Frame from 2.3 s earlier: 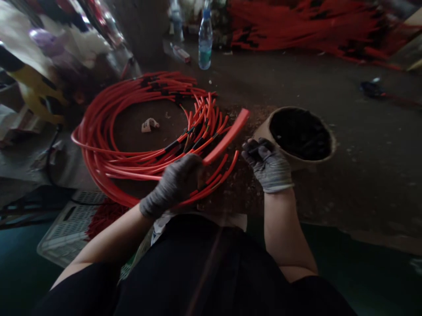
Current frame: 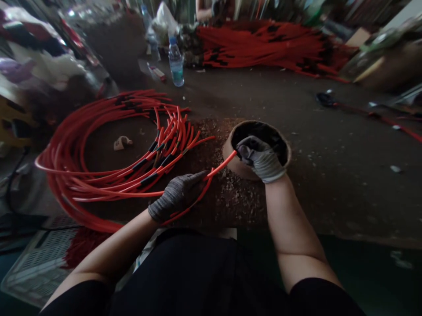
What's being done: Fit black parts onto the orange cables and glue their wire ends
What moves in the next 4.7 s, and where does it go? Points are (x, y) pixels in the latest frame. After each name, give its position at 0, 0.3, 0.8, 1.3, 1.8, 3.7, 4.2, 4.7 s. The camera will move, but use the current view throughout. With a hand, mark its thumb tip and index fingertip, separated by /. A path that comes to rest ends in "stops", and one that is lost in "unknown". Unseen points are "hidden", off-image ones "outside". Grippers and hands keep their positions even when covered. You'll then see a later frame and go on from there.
orange cable: (178, 188) (176, 189) (163, 180) (159, 163) hidden hidden hidden hidden
orange cable: hidden hidden hidden hidden hidden (153, 222) (161, 209) (160, 195)
small black sleeve: (243, 150) (234, 164) (210, 151) hidden hidden hidden hidden hidden
small black sleeve: hidden hidden hidden hidden hidden hidden (213, 165) (176, 177)
left hand: (202, 183)/(206, 172) (203, 184)/(207, 177) (176, 181)/(182, 168) (163, 163)/(158, 152) (170, 216)/(177, 205) (163, 222)/(167, 217) (177, 203)/(182, 192) (181, 182)/(178, 167)
right hand: (238, 145)/(240, 147) (227, 163)/(232, 163) (208, 143)/(213, 142) unknown

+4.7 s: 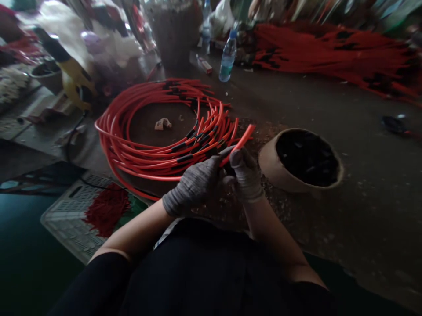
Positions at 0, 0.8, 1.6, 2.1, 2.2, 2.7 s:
orange cable: hidden (169, 201) (214, 190) (214, 187) (213, 189) (219, 186)
small black sleeve: hidden hidden hidden hidden (305, 144) (281, 169)
left hand: (223, 171)/(219, 157) (181, 198)/(186, 199) (239, 192)/(251, 178) (237, 187)/(250, 176) (236, 188)/(251, 175) (235, 185)/(245, 178)
right hand: (227, 152)/(222, 157) (272, 151)/(270, 151) (294, 148)/(290, 154) (286, 154)/(291, 142) (293, 147)/(294, 143) (284, 165)/(284, 163)

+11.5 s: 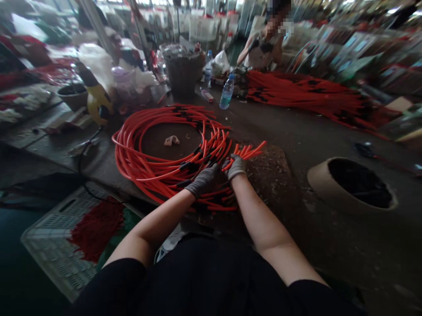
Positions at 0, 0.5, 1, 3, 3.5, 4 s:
bunch of orange sheath offcuts: (245, 153) (213, 148) hidden hidden hidden hidden
bunch of orange sheath offcuts: hidden hidden hidden (233, 149) (242, 177) (318, 162)
left hand: (223, 175)/(220, 169) (227, 163)/(226, 154) unknown

